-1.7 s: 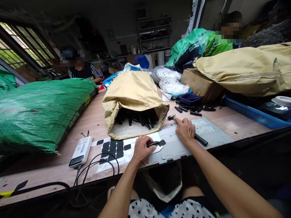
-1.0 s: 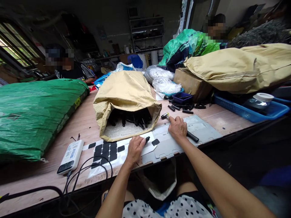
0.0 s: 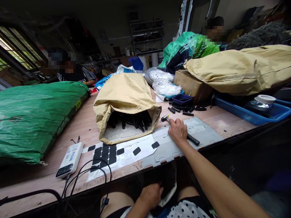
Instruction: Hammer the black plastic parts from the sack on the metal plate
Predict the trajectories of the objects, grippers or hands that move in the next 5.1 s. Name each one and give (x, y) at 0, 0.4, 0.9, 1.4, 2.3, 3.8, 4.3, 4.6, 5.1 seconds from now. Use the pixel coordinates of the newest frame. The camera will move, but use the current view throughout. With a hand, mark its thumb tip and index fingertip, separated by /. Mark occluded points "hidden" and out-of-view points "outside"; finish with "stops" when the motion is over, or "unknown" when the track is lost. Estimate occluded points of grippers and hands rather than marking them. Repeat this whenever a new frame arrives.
black plastic part: hidden hidden hidden hidden (123, 127) (148, 146) stops
left hand: (163, 190)/(163, 188) (161, 199)/(160, 200) (126, 117)/(121, 119) (126, 113)/(120, 113) (124, 125)/(126, 123) (151, 148)/(149, 145) stops

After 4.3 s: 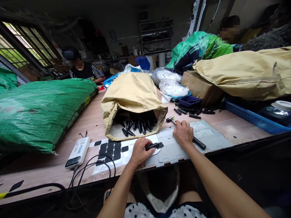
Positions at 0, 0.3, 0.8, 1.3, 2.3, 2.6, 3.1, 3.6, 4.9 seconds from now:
small hammer with black handle: (186, 132) (185, 132) (186, 132) (185, 132) (190, 130) (175, 148) (167, 153) (189, 141) (187, 133)
right hand: (177, 127)/(177, 122) (177, 127)/(176, 122) (177, 127)/(176, 122) (177, 127)/(176, 122) (184, 125)/(181, 118) (173, 146)/(168, 138) (167, 153)/(160, 143) (183, 136)/(179, 129) (178, 128)/(176, 122)

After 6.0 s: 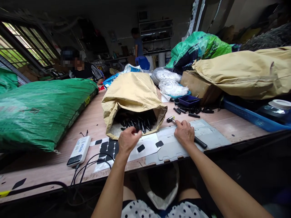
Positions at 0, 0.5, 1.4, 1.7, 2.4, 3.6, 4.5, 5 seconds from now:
small hammer with black handle: (186, 132) (186, 132) (165, 155) (169, 153) (187, 131) stops
black plastic part: (135, 131) (153, 144) (150, 145) (150, 146) (152, 143) hidden hidden hidden
black plastic part: (124, 132) (124, 132) (124, 132) (124, 132) (124, 132) (124, 132) (128, 130) (134, 131)
left hand: (139, 132)/(136, 136) (152, 146)/(152, 143) (152, 147)/(154, 146) (152, 148)/(154, 145) (153, 143)/(152, 145) (165, 172)/(168, 181) (127, 132)/(131, 129) (135, 135)/(135, 132)
right hand: (178, 127)/(177, 122) (178, 127)/(176, 122) (166, 154)/(159, 145) (169, 153)/(162, 143) (179, 126)/(176, 121) stops

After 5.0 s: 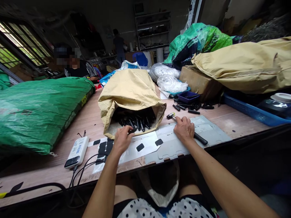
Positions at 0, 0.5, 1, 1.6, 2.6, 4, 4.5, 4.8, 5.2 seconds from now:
small hammer with black handle: (186, 129) (187, 128) (173, 150) (171, 150) (167, 152) (190, 133) stops
black plastic part: (131, 131) (155, 143) (153, 143) (153, 143) (153, 143) (154, 142) stops
left hand: (134, 134)/(134, 131) (155, 146)/(155, 143) (152, 146)/(153, 143) (152, 146)/(151, 143) (153, 146)/(152, 143) (152, 143)/(153, 142) (153, 143)/(155, 141) stops
right hand: (178, 124)/(177, 119) (180, 123)/(177, 118) (171, 149)/(166, 139) (169, 149)/(163, 139) (166, 150)/(160, 140) (161, 141)/(160, 135) (156, 144)/(158, 144) (155, 144)/(158, 145) (155, 146)/(157, 142)

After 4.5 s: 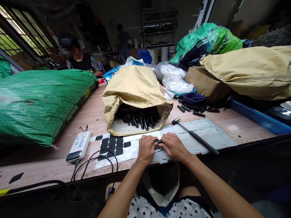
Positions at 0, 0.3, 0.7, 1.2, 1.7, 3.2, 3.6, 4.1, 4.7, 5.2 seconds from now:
small hammer with black handle: (195, 136) (195, 136) (195, 136) (195, 136) (195, 136) (195, 136) (192, 134) (175, 152) (172, 155) (197, 137)
black plastic part: (158, 142) (159, 141) (159, 141) (158, 142) (177, 182) hidden hidden hidden hidden hidden
left hand: (156, 142)/(159, 141) (156, 142)/(159, 140) (157, 143)/(159, 140) (157, 145)/(158, 139) (173, 180)/(175, 174) (156, 143)/(157, 139) (156, 145)/(156, 142) (154, 145)/(155, 143) (154, 144)/(155, 143) (154, 140)/(156, 141)
right hand: (159, 143)/(162, 144) (159, 144)/(162, 144) (159, 146)/(161, 142) (160, 144)/(160, 142) (170, 138)/(167, 129) (169, 136)/(166, 132) (185, 128)/(186, 126) (173, 149)/(166, 140) (171, 152)/(163, 141) (188, 129)/(184, 124)

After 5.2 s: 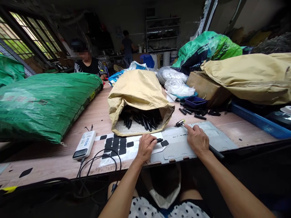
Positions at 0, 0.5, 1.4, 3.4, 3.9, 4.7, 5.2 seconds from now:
left hand: (156, 140)/(158, 141) (156, 139)/(158, 140) (156, 142)/(157, 140) (171, 187)/(172, 180) (132, 121)/(130, 120) (155, 142)/(154, 138) (154, 143)/(155, 140)
right hand: (190, 131)/(185, 126) (160, 145)/(163, 143) (160, 144)/(162, 142) (168, 133)/(166, 135) (167, 133)/(166, 136) (176, 130)/(174, 129) (192, 130)/(191, 130)

